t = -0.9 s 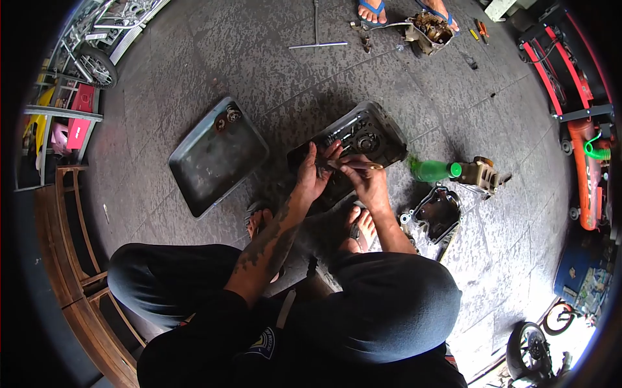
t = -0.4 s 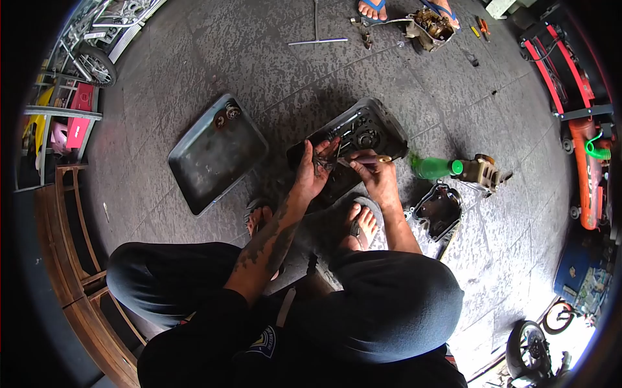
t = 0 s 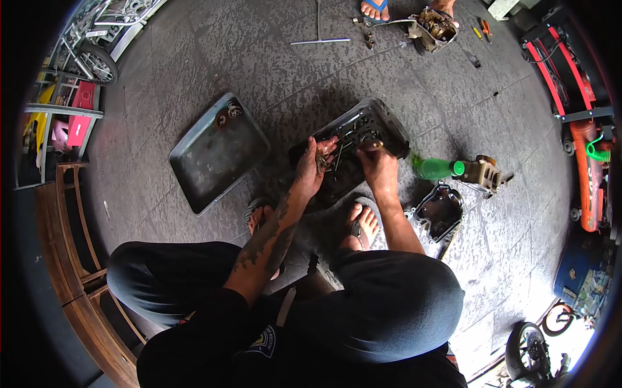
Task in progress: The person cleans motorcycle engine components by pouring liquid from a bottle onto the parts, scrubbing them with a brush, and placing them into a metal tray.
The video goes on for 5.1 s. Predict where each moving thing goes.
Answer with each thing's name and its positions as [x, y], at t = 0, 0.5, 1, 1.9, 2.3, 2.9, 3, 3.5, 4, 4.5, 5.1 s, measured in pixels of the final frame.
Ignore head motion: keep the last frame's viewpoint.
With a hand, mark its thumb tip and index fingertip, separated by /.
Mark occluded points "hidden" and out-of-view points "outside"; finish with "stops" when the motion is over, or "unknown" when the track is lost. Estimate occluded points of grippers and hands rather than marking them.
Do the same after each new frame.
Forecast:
paintbrush with purple handle and yellow tip: [368, 147] [365, 145] [368, 152] [354, 156] [357, 148] [372, 145] [380, 143] [371, 142] [350, 157] [375, 149] [370, 143]
left hand: [310, 137]/[329, 141] [312, 140]/[335, 142] [308, 143]/[325, 145] [312, 144]/[326, 147] [308, 145]/[332, 143] [318, 147]/[332, 145] [320, 146]/[329, 144] [308, 145]/[328, 146] [310, 144]/[334, 149] [316, 146]/[325, 145] [308, 143]/[329, 143]
right hand: [361, 151]/[365, 148] [355, 145]/[359, 141] [359, 153]/[361, 152] [352, 157]/[354, 151] [354, 148]/[357, 145] [363, 144]/[368, 141] [370, 142]/[375, 139] [358, 146]/[361, 141] [343, 161]/[344, 155] [361, 152]/[363, 147] [357, 146]/[360, 141]

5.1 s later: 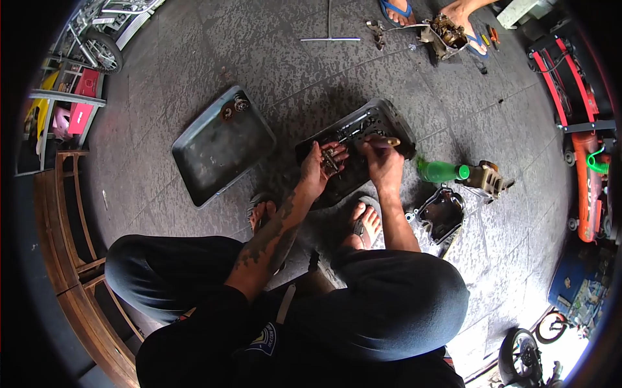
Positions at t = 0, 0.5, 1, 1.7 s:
right hand: [365, 145]/[368, 140] [366, 144]/[369, 140] [366, 144]/[371, 140] [377, 138]/[381, 135]

